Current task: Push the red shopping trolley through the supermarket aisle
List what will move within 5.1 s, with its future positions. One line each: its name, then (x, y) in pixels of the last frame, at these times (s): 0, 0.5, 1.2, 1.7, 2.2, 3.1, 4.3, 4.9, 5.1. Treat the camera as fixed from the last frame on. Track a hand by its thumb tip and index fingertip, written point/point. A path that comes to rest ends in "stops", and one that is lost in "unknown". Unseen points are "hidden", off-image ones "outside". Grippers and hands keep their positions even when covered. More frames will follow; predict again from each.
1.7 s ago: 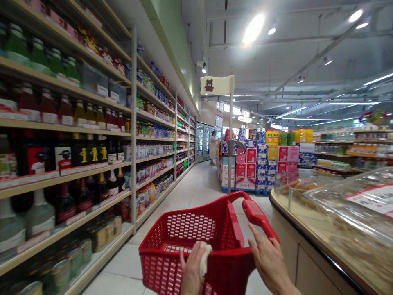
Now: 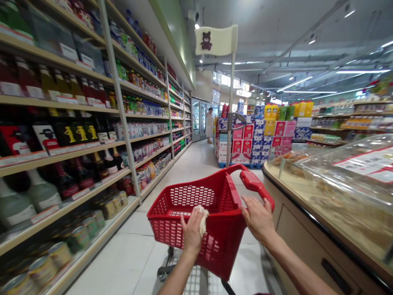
white cleaning cloth: (203, 218) (208, 221) (163, 221) (184, 225) (160, 226) (225, 221) (238, 215) (254, 218) (214, 219)
left hand: (207, 222)/(212, 212) (196, 226)/(202, 216) (161, 227)/(165, 215) (172, 231)/(177, 219) (168, 232)/(170, 219) (218, 228)/(222, 215) (234, 220)/(239, 209) (245, 222)/(252, 213) (218, 222)/(225, 212)
right hand: (242, 206)/(240, 198) (241, 211)/(237, 211) (243, 212)/(239, 212) (243, 214)/(239, 214) (241, 215)/(239, 215) (266, 205)/(260, 197) (276, 208)/(270, 199) (273, 209)/(268, 199) (272, 208)/(269, 198)

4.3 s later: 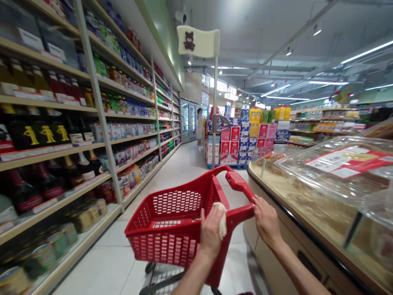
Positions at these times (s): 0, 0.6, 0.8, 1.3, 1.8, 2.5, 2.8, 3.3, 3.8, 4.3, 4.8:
red shopping trolley: (182, 224) (181, 222) (182, 222) (186, 222) (183, 228) (188, 228) (188, 229) (188, 232) (186, 232) (184, 228) (181, 229)
white cleaning cloth: (222, 218) (237, 220) (198, 224) (181, 229) (222, 227) (234, 225) (243, 205) (236, 223) (226, 243) (215, 218) (193, 250)
left hand: (218, 223)/(223, 211) (228, 224)/(235, 214) (202, 227)/(210, 215) (179, 237)/(187, 222) (214, 242)/(215, 222) (174, 248)/(180, 222) (174, 247)/(181, 221) (172, 250)/(180, 222) (171, 250)/(180, 223) (169, 252)/(177, 225) (144, 262)/(154, 234)
right hand: (257, 207)/(252, 199) (255, 209)/(251, 199) (254, 208)/(251, 198) (254, 207)/(252, 198) (218, 241)/(221, 219) (241, 242)/(229, 234) (247, 233)/(236, 222) (246, 236)/(234, 226) (236, 247)/(224, 238) (219, 248)/(210, 236) (194, 256)/(185, 247)

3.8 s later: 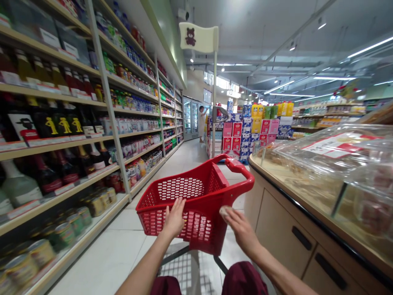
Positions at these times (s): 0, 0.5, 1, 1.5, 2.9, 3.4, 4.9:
white cleaning cloth: (225, 211) (216, 192) (197, 220) (149, 220) (192, 226) (202, 204) (240, 187)
left hand: (177, 220)/(184, 200) (175, 221)/(182, 200) (154, 228)/(162, 207) (115, 256)/(126, 227) (163, 229)/(172, 207) (175, 224)/(183, 204) (201, 217)/(208, 196)
right hand: (234, 215)/(223, 208) (219, 216)/(212, 207) (197, 224)/(190, 217) (149, 231)/(142, 225) (190, 228)/(185, 221) (204, 223)/(198, 215) (242, 206)/(235, 197)

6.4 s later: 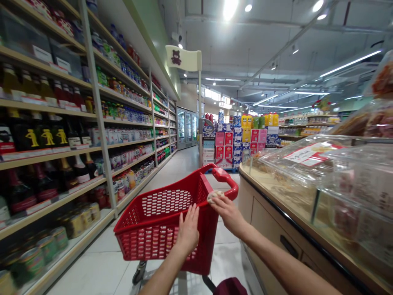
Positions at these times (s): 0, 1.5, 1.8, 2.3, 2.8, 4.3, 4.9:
red shopping trolley: (173, 218) (179, 220) (180, 219) (181, 219) (186, 219) (188, 218) (190, 217)
white cleaning cloth: (214, 196) (229, 184) (217, 193) (224, 187) (212, 198) (212, 195) (205, 201)
left hand: (191, 233)/(197, 208) (177, 241)/(179, 217) (174, 244)/(179, 218) (177, 246)/(181, 219) (176, 248)/(179, 221) (176, 250)/(178, 223) (171, 251)/(172, 225)
right hand: (226, 199)/(216, 195) (227, 195)/(220, 192) (225, 199)/(217, 196) (225, 198)/(218, 193) (223, 202)/(214, 198) (212, 210)/(204, 203) (211, 211)/(202, 204)

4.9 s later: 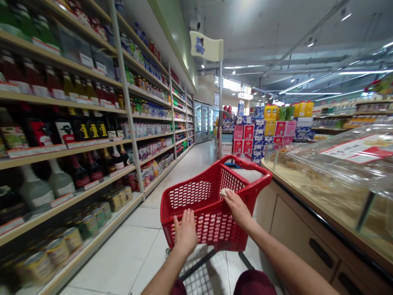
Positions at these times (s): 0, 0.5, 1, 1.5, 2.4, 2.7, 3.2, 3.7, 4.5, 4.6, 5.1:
red shopping trolley: (209, 206) (210, 203) (211, 200) (213, 199) (214, 194) (212, 194) (208, 191) (207, 194) (208, 194) (210, 195) (211, 194)
white cleaning cloth: (223, 193) (215, 199) (205, 211) (223, 208) (224, 213) (218, 239) (227, 215) (231, 218) (225, 228) (220, 240) (206, 219)
left hand: (191, 234)/(192, 211) (183, 243)/(183, 217) (191, 247)/(191, 220) (193, 235)/(195, 216) (197, 232)/(205, 214) (194, 229)/(203, 214) (204, 226)/(208, 214) (200, 229)/(206, 216) (200, 231)/(206, 216) (199, 231)/(205, 215) (192, 230)/(201, 215)
right hand: (229, 203)/(221, 195) (215, 207)/(209, 201) (212, 218)/(205, 211) (224, 222)/(218, 215) (228, 223)/(221, 212) (220, 242)/(211, 232) (231, 236)/(223, 225) (237, 233)/(229, 223) (230, 239)/(221, 229) (226, 243)/(216, 232) (211, 239)/(204, 229)

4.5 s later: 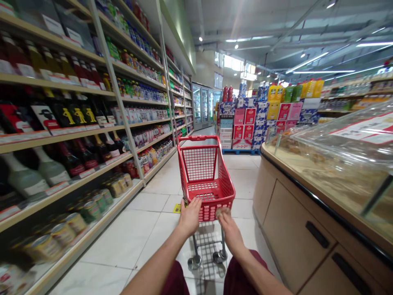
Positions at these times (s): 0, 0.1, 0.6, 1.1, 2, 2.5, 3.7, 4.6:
red shopping trolley: (204, 179) (207, 181) (208, 179) (213, 181) (212, 178) (211, 180) stops
white cleaning cloth: (222, 212) (217, 223) (203, 204) (217, 222) (236, 201) (233, 195) (224, 193) (218, 195)
left hand: (196, 216)/(203, 201) (195, 216)/(202, 200) (188, 215)/(198, 200) (192, 213)/(201, 200) (195, 215)/(202, 200) (194, 216)/(202, 200) (194, 216)/(200, 199) (196, 214)/(200, 198)
right hand: (227, 222)/(218, 213) (222, 226)/(213, 216) (207, 223)/(200, 214) (223, 223)/(215, 216) (244, 218)/(235, 208) (234, 207)/(226, 196) (236, 200)/(226, 192) (230, 204)/(220, 195)

